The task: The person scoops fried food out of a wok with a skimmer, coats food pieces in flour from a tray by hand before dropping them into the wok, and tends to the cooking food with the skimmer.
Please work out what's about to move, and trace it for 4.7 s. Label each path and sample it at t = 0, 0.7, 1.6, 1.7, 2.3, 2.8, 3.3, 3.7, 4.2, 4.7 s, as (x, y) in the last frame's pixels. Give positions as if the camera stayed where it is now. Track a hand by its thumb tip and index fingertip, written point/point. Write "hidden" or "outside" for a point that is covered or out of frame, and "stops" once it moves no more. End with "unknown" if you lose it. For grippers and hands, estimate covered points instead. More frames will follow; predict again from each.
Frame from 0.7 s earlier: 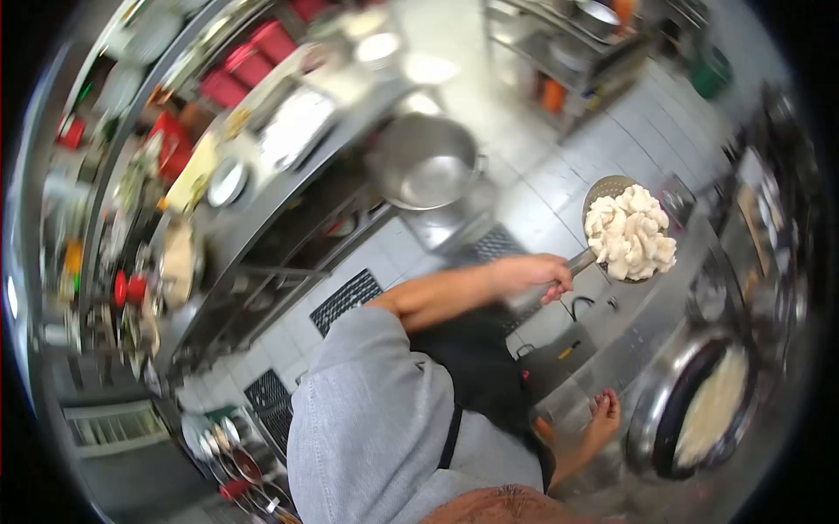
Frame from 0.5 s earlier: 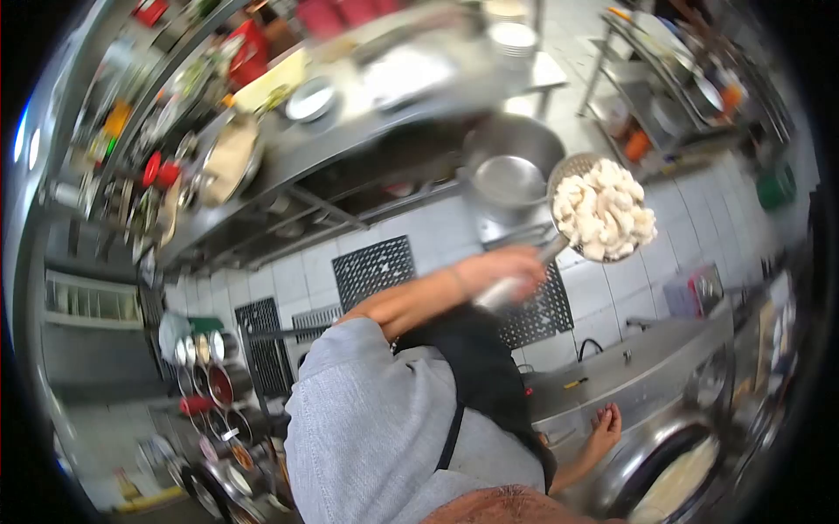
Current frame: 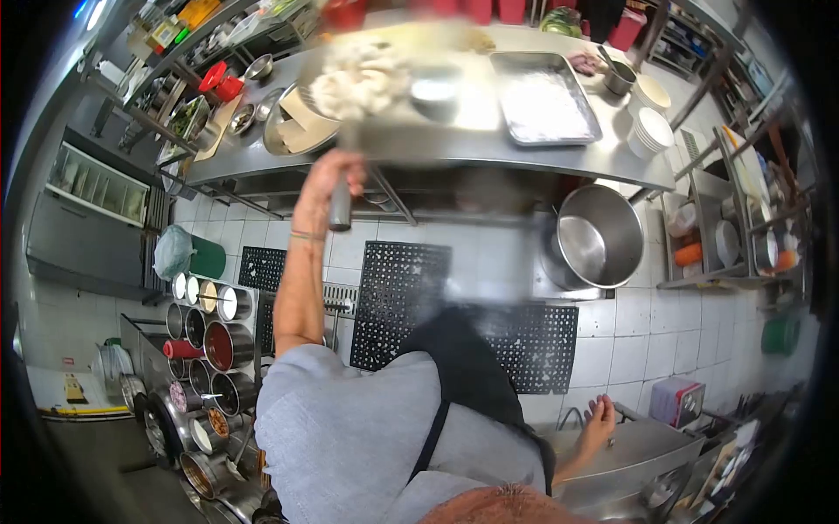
large perforated steel skimmer: (357, 84) (265, 85) (675, 449) (678, 461) (667, 493) (665, 495) (665, 495) hidden hidden hidden
round perforated steel skimmer: hidden hidden outside outside outside outside outside outside (274, 229) (289, 61)
left hand: (359, 156)/(359, 159) (299, 140)/(286, 143) (651, 442)/(643, 447) (655, 461)/(649, 465) (666, 471)/(663, 472) (622, 384)/(618, 384) (543, 442)/(539, 438) (496, 442)/(489, 439) (472, 428)/(466, 424) (457, 408)/(451, 408)
right hand: (601, 404)/(603, 397) (592, 361)/(593, 355) (550, 519)/(555, 515) outside outside outside outside (414, 493)/(409, 492) (365, 239)/(362, 227) (344, 113)/(348, 85)

